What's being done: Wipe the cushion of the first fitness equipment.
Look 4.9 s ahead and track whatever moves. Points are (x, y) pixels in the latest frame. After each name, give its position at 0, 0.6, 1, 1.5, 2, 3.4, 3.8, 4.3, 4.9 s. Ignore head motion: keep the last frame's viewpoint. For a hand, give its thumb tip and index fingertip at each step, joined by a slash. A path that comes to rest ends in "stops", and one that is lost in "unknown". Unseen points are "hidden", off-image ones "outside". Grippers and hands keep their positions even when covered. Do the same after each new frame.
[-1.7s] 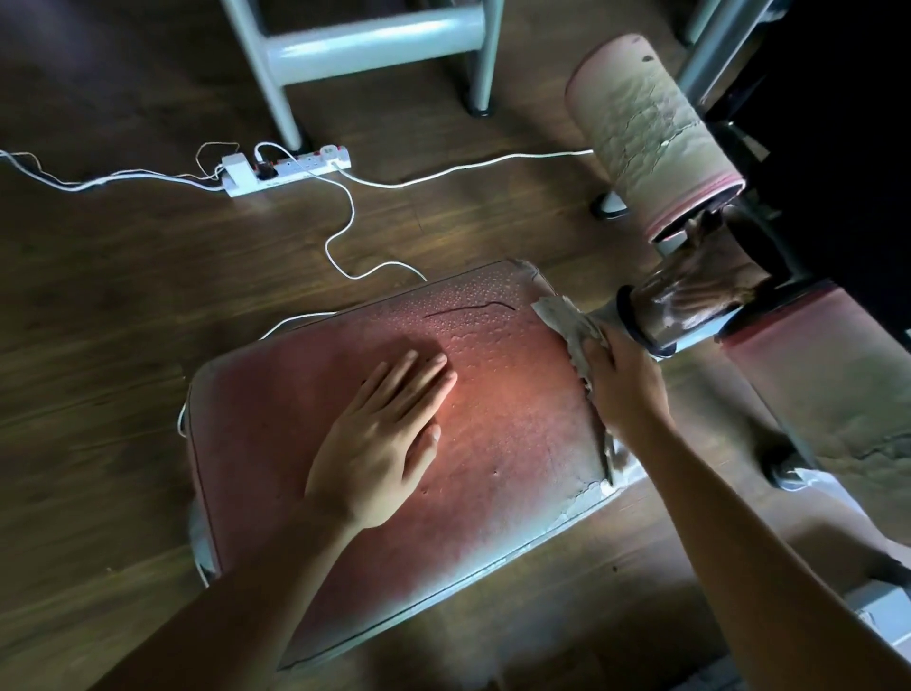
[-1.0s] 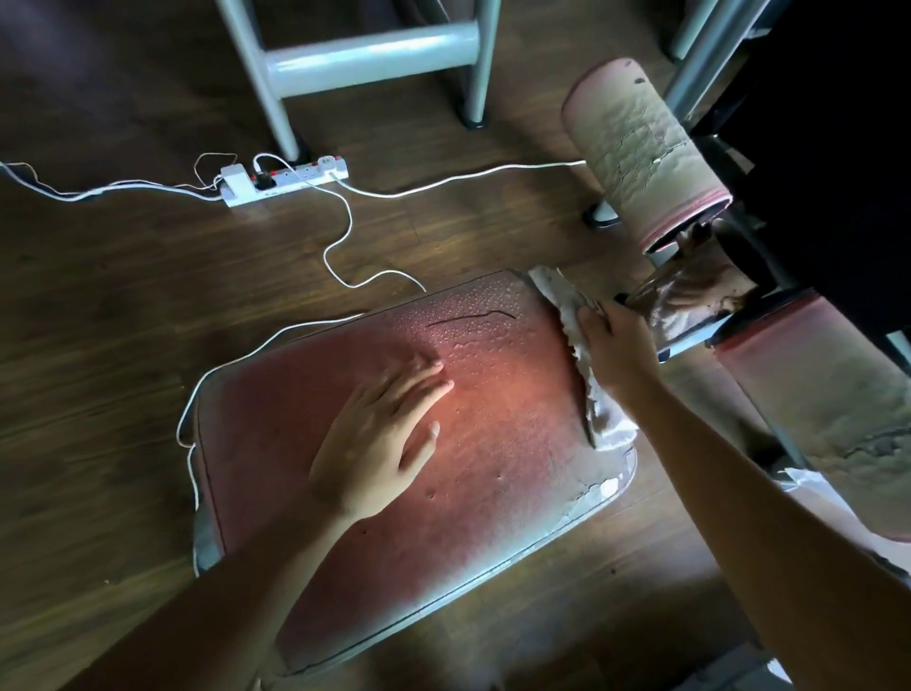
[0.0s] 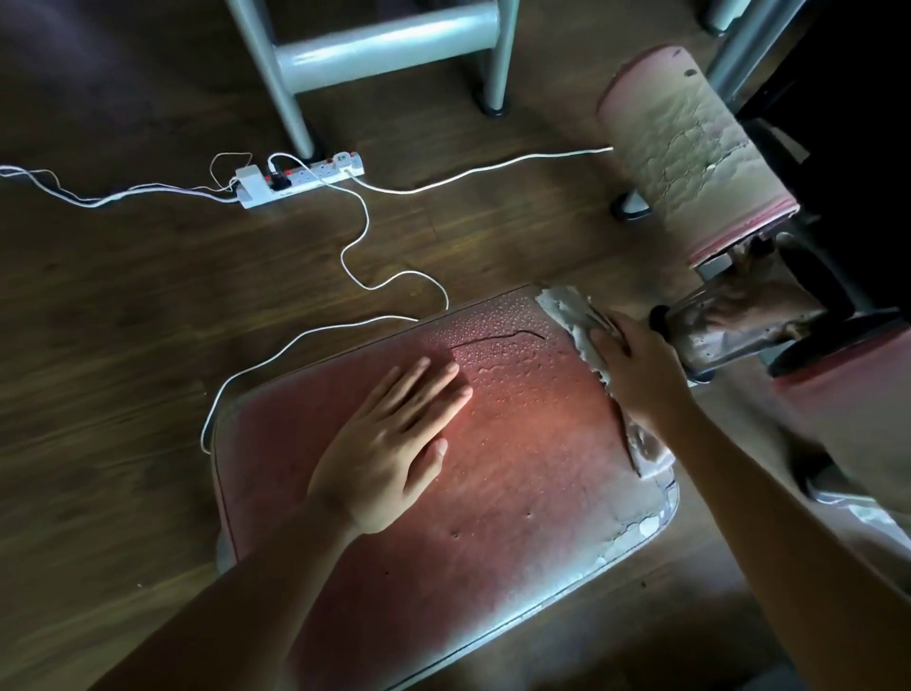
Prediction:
light grey cleaning cloth: (609, 373) (610, 373) (602, 360) (572, 392) (489, 406) (458, 401) (452, 389) (495, 465) (511, 480)
left hand: (441, 436)/(464, 385) (438, 435)/(463, 385) (433, 433)/(446, 379) (343, 416)/(350, 366) (320, 417)/(335, 374) (306, 419)/(319, 377) (290, 411)/(307, 368) (343, 429)/(353, 375) (356, 439)/(367, 366)
right hand: (597, 327)/(587, 319) (592, 320)/(580, 327) (589, 347)/(581, 312) (537, 383)/(524, 337) (451, 405)/(440, 352) (399, 394)/(407, 342) (393, 368)/(402, 325) (452, 463)/(466, 407) (467, 466)/(513, 414)

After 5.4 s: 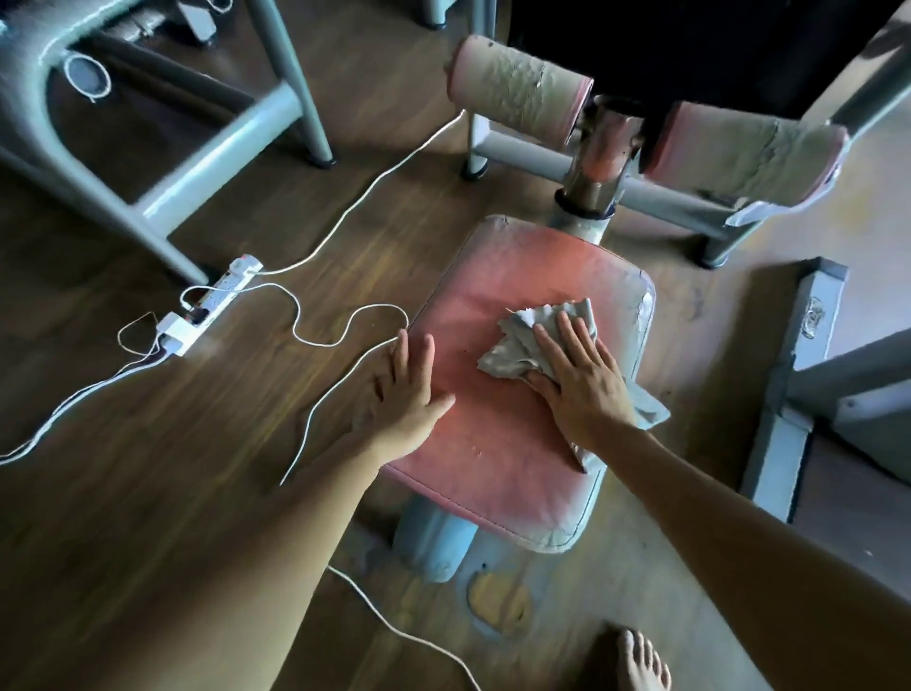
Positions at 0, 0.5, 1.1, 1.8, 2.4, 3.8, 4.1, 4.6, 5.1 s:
light grey cleaning cloth: (564, 368) (537, 449) (542, 448) (523, 416) (516, 419) (440, 401) (448, 383) (381, 362) (298, 384)
left hand: (449, 393)/(424, 337) (409, 417)/(426, 367) (420, 361)/(434, 354) (419, 367)/(459, 330) (434, 350)/(470, 316) (437, 408)/(466, 370) (465, 415)/(473, 343) (376, 306)/(383, 332) (288, 338)/(314, 337)
right hand: (531, 371)/(543, 327) (508, 441)/(534, 394) (509, 430)/(538, 390) (492, 386)/(534, 365) (487, 401)/(529, 379) (509, 465)/(539, 440) (496, 465)/(534, 441) (475, 463)/(523, 440) (404, 399)/(435, 374)

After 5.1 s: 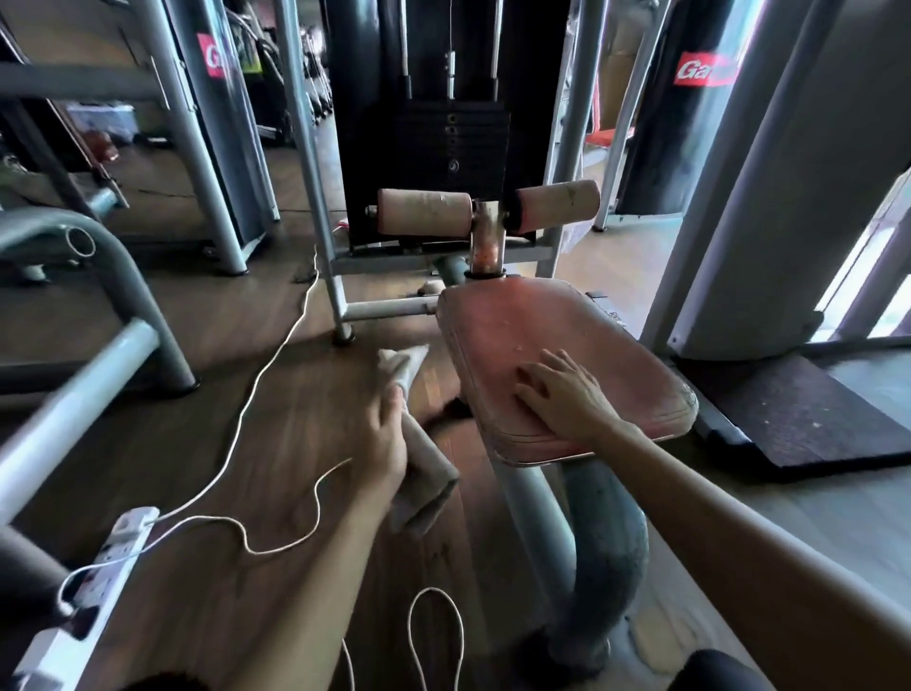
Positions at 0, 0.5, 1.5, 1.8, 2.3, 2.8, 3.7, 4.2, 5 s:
light grey cleaning cloth: (413, 442) (422, 453) (501, 457) (472, 409) (469, 405) (470, 406) (473, 421) (458, 379) (469, 401)
left hand: (394, 388)/(407, 387) (407, 416)/(404, 387) (480, 438)/(472, 409) (460, 396)/(460, 383) (459, 380)/(461, 363) (462, 377)/(464, 365) (465, 380)/(462, 362) (450, 338)/(446, 327) (459, 358)/(457, 346)
right hand: (517, 386)/(518, 366) (514, 381)/(515, 359) (523, 380)/(512, 358) (526, 379)/(513, 359) (525, 378)/(516, 354) (523, 379)/(514, 355) (515, 352)/(509, 350) (493, 334)/(489, 314) (493, 335)/(489, 312)

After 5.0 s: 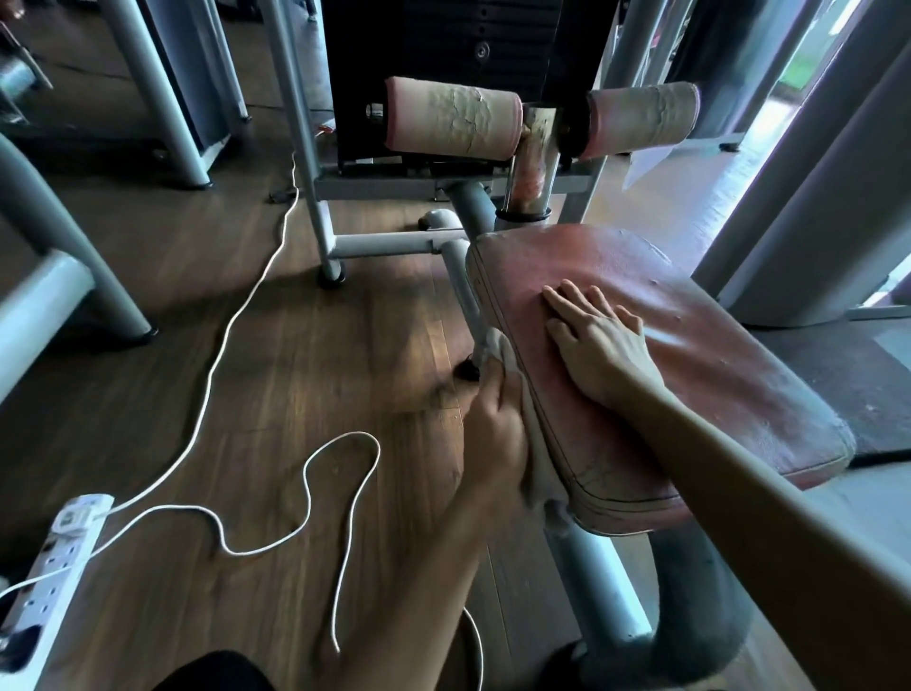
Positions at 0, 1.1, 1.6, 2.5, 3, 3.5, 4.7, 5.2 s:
light grey cleaning cloth: (524, 422) (505, 390) (476, 318) (493, 336) (489, 325) (483, 316) (503, 320) (560, 319)
left hand: (513, 361)/(505, 336) (507, 343)/(503, 320) (478, 273)/(477, 280) (492, 303)/(478, 284) (486, 292)/(471, 275) (487, 276)/(463, 256) (520, 329)/(531, 303) (630, 332)/(639, 322)
right hand: (555, 320)/(547, 283) (556, 304)/(540, 290) (538, 284)/(533, 251) (538, 283)/(534, 247) (539, 282)/(536, 247) (539, 284)/(535, 248) (681, 369)/(674, 331) (719, 363)/(710, 308)

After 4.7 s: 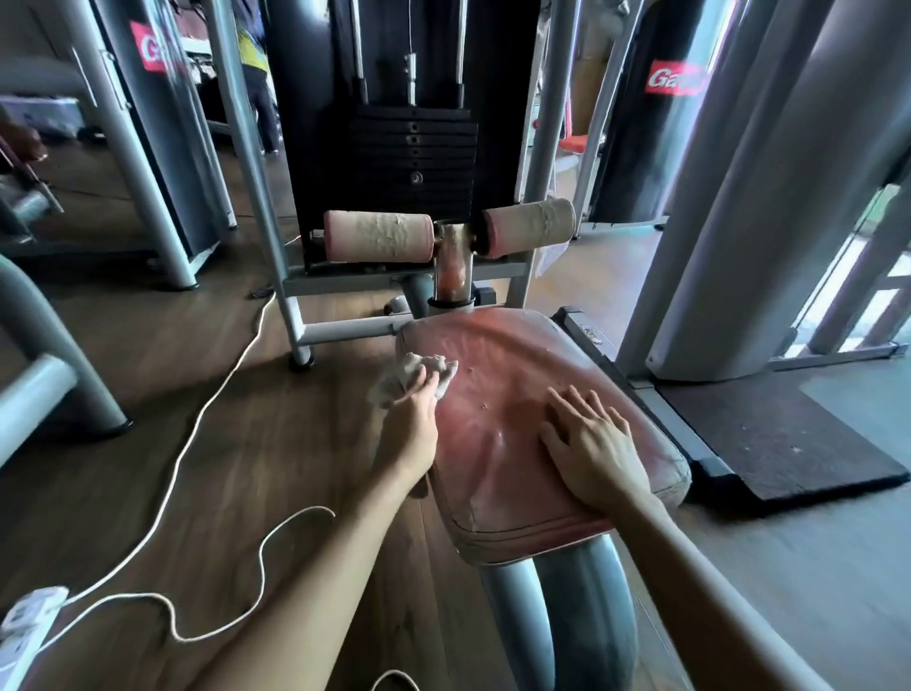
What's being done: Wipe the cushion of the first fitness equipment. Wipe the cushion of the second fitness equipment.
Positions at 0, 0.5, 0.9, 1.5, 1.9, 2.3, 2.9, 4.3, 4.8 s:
light grey cleaning cloth: (411, 392) (454, 388) (474, 393) (526, 423) (559, 445) (586, 449) (599, 401) hidden hidden
left hand: (424, 398)/(436, 376) (508, 395)/(521, 386) (461, 407)/(452, 373) (466, 381)/(467, 362) (467, 397)/(466, 382) (473, 398)/(467, 373) (484, 362)/(482, 362) unknown
right hand: (546, 422)/(545, 391) (568, 414)/(567, 372) (536, 421)/(533, 378) (555, 437)/(555, 424) (506, 448)/(509, 399) (541, 441)/(547, 403) (558, 388)/(579, 394) unknown

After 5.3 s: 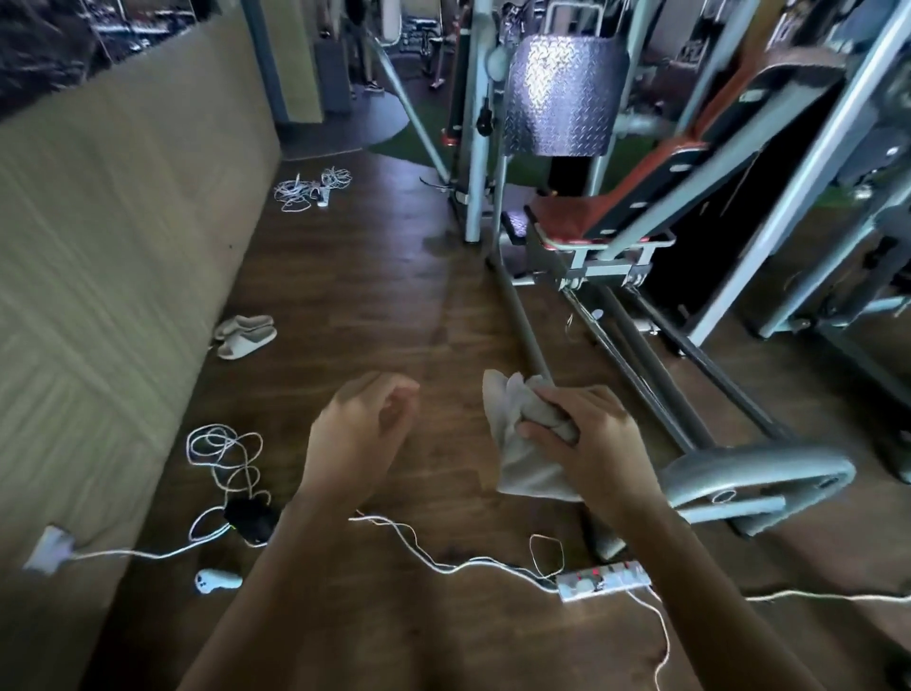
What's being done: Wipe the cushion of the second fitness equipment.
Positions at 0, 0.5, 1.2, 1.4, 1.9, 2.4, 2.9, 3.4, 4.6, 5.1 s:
light grey cleaning cloth: (530, 437) (468, 252) (493, 148) (507, 132) (551, 121) (567, 158) (554, 195) (554, 212) (552, 210) (560, 225)
left hand: (415, 403)/(416, 393) (395, 241)/(397, 232) (450, 142)/(453, 136) (469, 120)/(471, 117) (522, 107)/(524, 106) (554, 144)/(558, 144) (558, 185)/(565, 186) (556, 195)/(564, 196) stops
right hand: (527, 432)/(537, 394) (464, 248)/(471, 227) (490, 145)/(495, 133) (508, 127)/(512, 120) (551, 116)/(559, 114) (570, 157)/(573, 154) (559, 193)/(567, 193) (551, 210)/(562, 210) (547, 207)/(555, 205) (557, 224)/(567, 222)

